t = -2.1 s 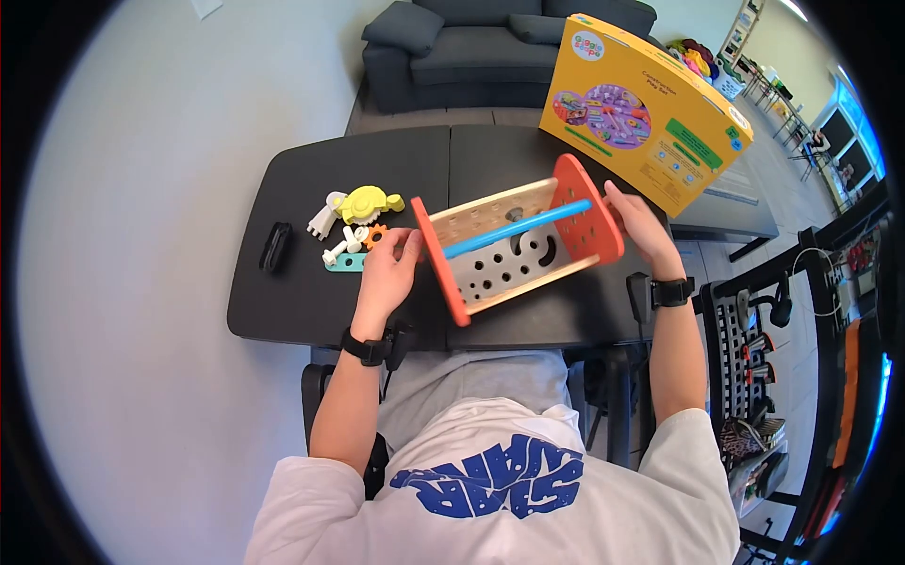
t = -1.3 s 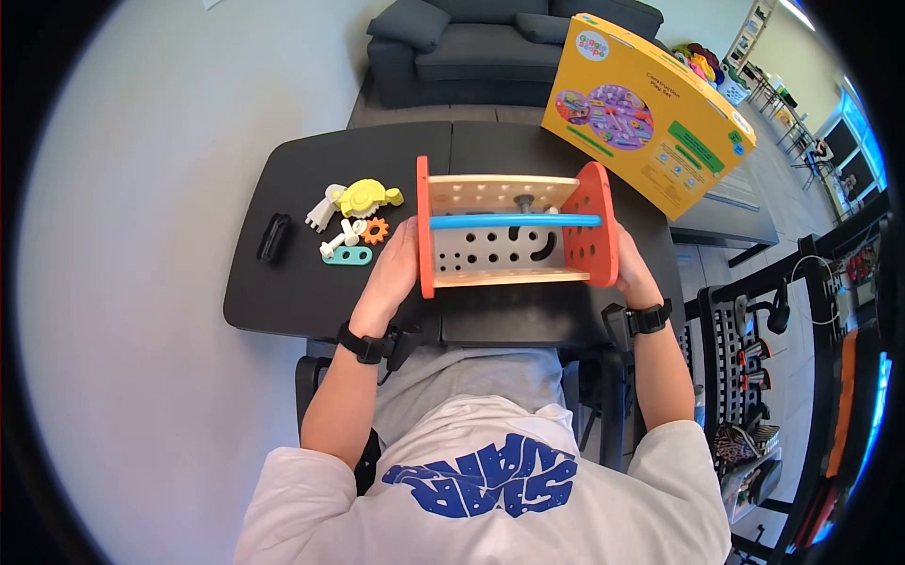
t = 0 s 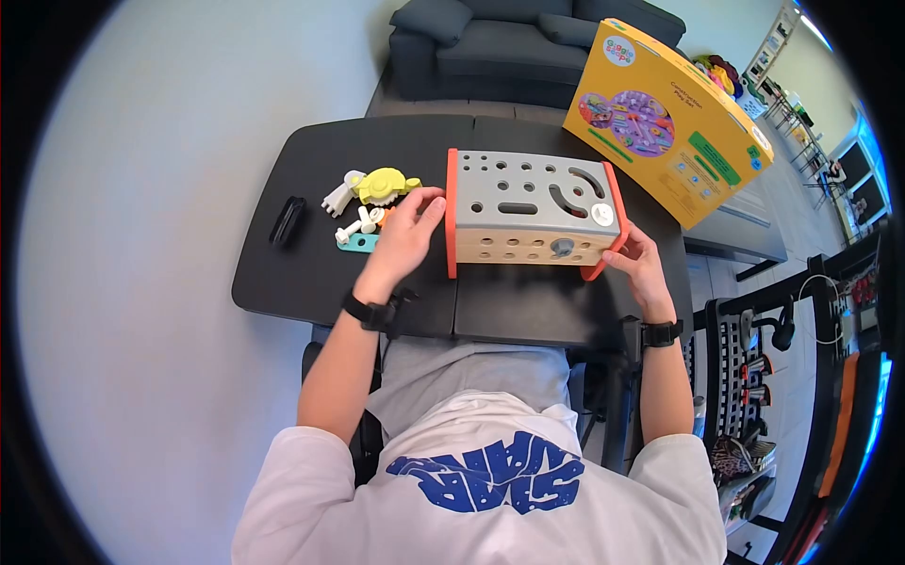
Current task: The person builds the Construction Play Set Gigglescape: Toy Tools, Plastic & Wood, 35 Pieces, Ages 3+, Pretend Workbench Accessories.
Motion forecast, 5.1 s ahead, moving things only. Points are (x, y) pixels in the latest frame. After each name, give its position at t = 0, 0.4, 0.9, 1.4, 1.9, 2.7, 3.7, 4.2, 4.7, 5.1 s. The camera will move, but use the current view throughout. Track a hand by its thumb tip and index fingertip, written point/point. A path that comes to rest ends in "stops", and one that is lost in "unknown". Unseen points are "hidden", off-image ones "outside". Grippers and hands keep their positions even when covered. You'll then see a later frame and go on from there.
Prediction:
orange toy gear: (383, 218) (383, 218) (383, 218) (389, 219) (388, 224) (374, 212) (381, 223) (409, 240) (504, 274) (524, 270)
white toy bolt: (365, 219) (365, 219) hidden hidden hidden (352, 207) (374, 220) (411, 233) (502, 256) (519, 259)
left hand: (441, 198)/(442, 191) (371, 226)/(362, 215) (376, 218)/(367, 212) (376, 221)/(370, 211) (375, 218)/(372, 216) (353, 203)/(355, 194) (379, 216)/(381, 206) (406, 243)/(403, 220) (499, 275)/(504, 224) (524, 278)/(537, 208)
right hand: (600, 254)/(603, 217) (594, 236)/(602, 214) (383, 279)/(380, 252) (388, 232)/(398, 202) (398, 232)/(401, 204) (387, 224)/(391, 179) (399, 239)/(391, 205) (419, 254)/(430, 217) (508, 277)/(512, 257) (523, 272)/(528, 254)

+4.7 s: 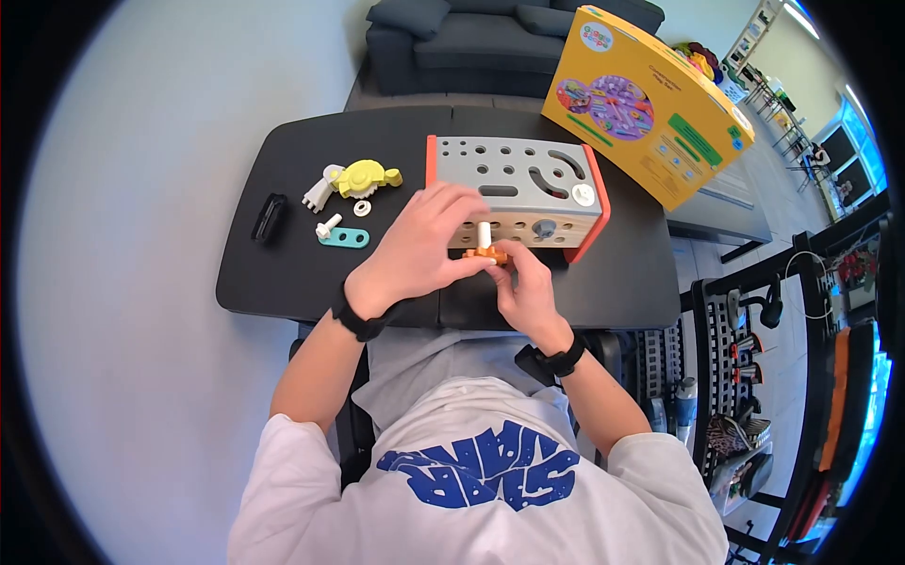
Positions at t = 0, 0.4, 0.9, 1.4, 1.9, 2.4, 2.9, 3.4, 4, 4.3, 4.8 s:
orange toy gear: (486, 256) (508, 251) (500, 234) (489, 241) stops
white toy bolt: (484, 237) (503, 240) (501, 245) stops
white toy bolt: (328, 226) (328, 226) (328, 226) (328, 226) (328, 226) (328, 226) (328, 226) (328, 226) (336, 221) (340, 219) (346, 215)
yellow toy circular saw: (356, 179) (356, 179) (356, 179) (367, 174) (357, 180) (345, 128) (433, 121) (457, 140) (459, 154) stops
left hand: (482, 259)/(485, 207) (507, 261)/(517, 191) (503, 236)/(511, 197) (372, 166)/(368, 150) (329, 179)/(337, 163) (334, 147)/(327, 122) (409, 124)/(403, 93) (452, 142)/(443, 108) (388, 175)/(391, 144) (342, 234)/(343, 214) (346, 218)/(350, 204)
right hand: (491, 262)/(494, 241) (506, 257)/(511, 237) (502, 244)/(508, 222) (516, 214)/(521, 191) (501, 222)/(513, 200) (500, 224)/(514, 201) (500, 224)/(514, 202) (499, 224)/(514, 202) (501, 226)/(515, 204) (511, 225)/(522, 203) (531, 225)/(538, 204)

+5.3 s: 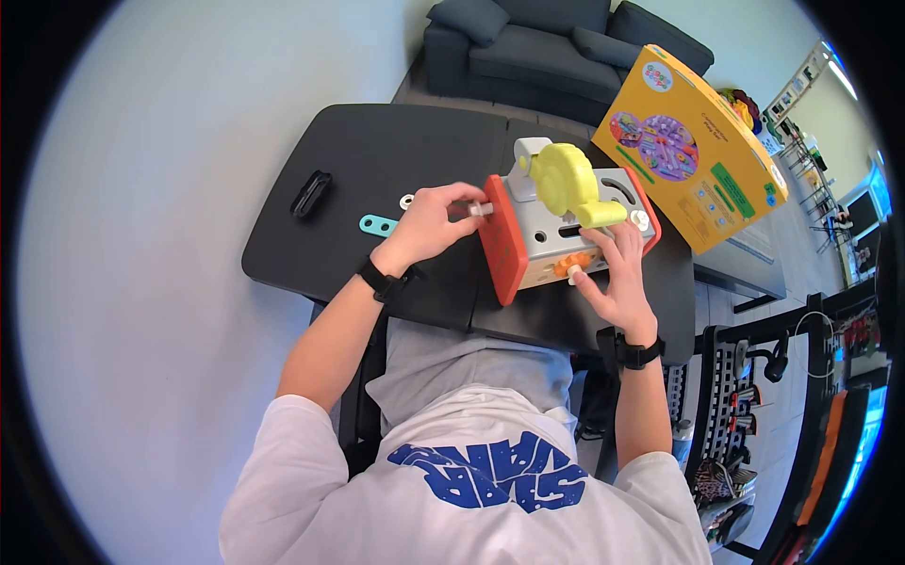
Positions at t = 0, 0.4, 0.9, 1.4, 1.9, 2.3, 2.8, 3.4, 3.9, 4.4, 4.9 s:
white round toy nut: (407, 202) (407, 202) (407, 202) (407, 202) (419, 201) (429, 200) (443, 199) (522, 186) (537, 198) (539, 213) (528, 244)
left hand: (480, 211)/(484, 195) (484, 210)/(487, 194) (476, 203)/(479, 184) (477, 214)/(472, 202) (444, 199)/(440, 179) (418, 207)/(421, 196) (435, 200)/(438, 190) (517, 196)/(512, 180) (526, 210)/(531, 195) (523, 221)/(531, 209) (493, 192)/(495, 181)
right hand: (576, 269)/(587, 230) (567, 272)/(543, 245) (581, 243)/(532, 176) (539, 220)/(519, 145) (528, 225)/(531, 171) (532, 215)/(540, 178) (535, 206)/(539, 188) (531, 203)/(529, 177) (540, 206)/(538, 181) (540, 221)/(540, 199) (531, 247)/(532, 232)

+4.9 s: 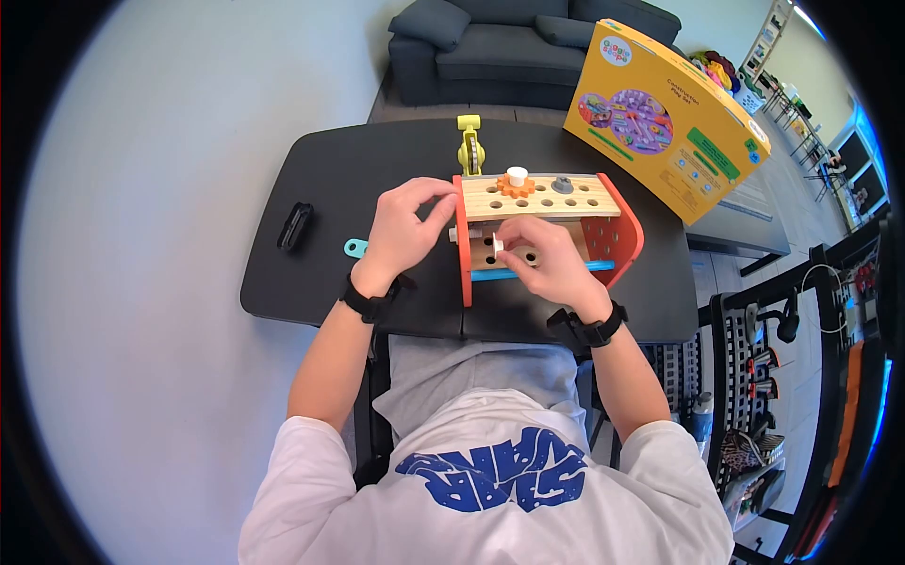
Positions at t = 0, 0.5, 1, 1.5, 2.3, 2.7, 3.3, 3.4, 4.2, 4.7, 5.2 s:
white round toy nut: (498, 246) (488, 235) (485, 234) (481, 235) (478, 232) stops
left hand: (456, 201)/(457, 189) (451, 229)/(450, 219) (452, 222)/(453, 224) (450, 223)/(451, 218) (448, 226)/(447, 222) (453, 223)/(454, 229) (451, 222)/(450, 222) stops
right hand: (504, 248)/(502, 233) (493, 237)/(492, 231) (490, 233)/(484, 224) (486, 236)/(480, 226) (485, 234)/(479, 227) (484, 229)/(476, 215) (484, 231)/(476, 219) (482, 232)/(475, 218) (476, 234)/(475, 217) stops

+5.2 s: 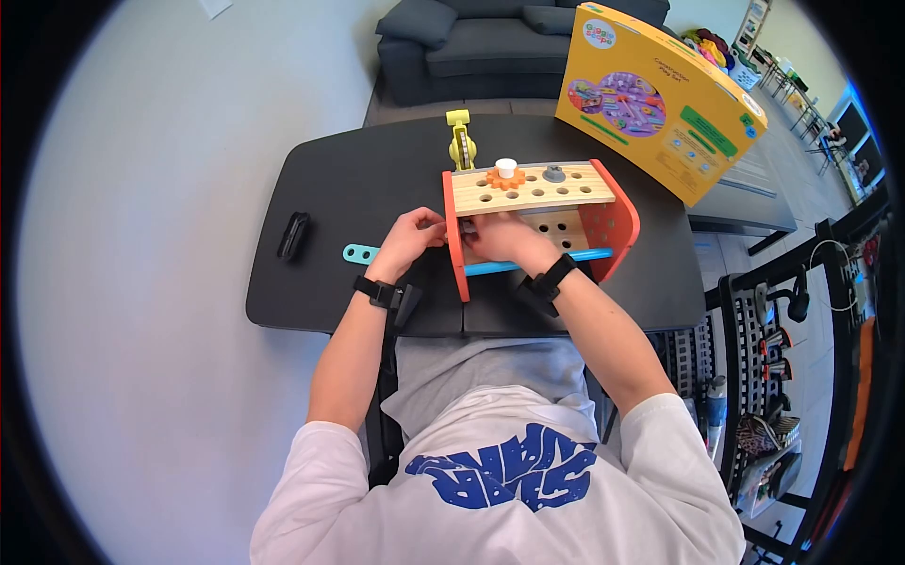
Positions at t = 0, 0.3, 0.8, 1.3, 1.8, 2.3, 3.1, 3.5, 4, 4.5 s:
wooden toy toolbox with red ends: (539, 225) (539, 225) (539, 225) (539, 225) (539, 225) (539, 225) (538, 223) (538, 195) (526, 195) (528, 196)
white toy bolt: hidden hidden hidden hidden hidden (449, 230) (435, 174) stops
left hand: (444, 219)/(446, 220) (446, 222)/(450, 225) (446, 223)/(446, 220) (447, 228)/(451, 223) (447, 227)/(448, 219) (439, 217)/(443, 216) (451, 184)/(451, 192) (467, 208)/(447, 172) (439, 240)/(432, 210) (359, 265)/(369, 241)
right hand: (469, 233)/(467, 215) (468, 234)/(467, 215) (470, 235)/(468, 217) (469, 230)/(468, 216) (472, 224)/(467, 214) (480, 241)/(472, 232) (614, 172)/(594, 179) (624, 174)/(613, 169) (600, 227)/(602, 203) (600, 224)/(598, 202)

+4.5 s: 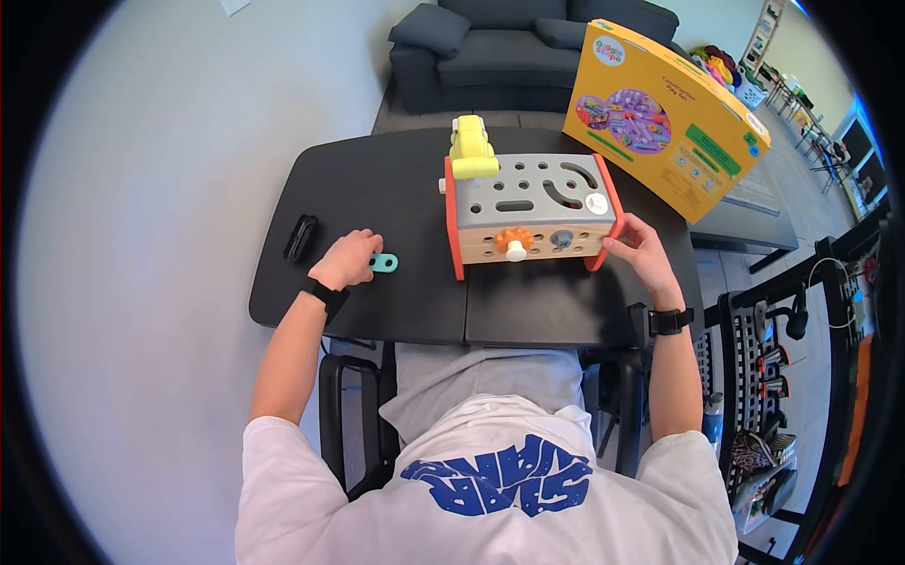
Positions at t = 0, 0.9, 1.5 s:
teal three-hole strip: (379, 263) (472, 208) (472, 207)
left hand: (364, 271)/(375, 247) (454, 216)/(472, 187) (319, 232)/(302, 211)

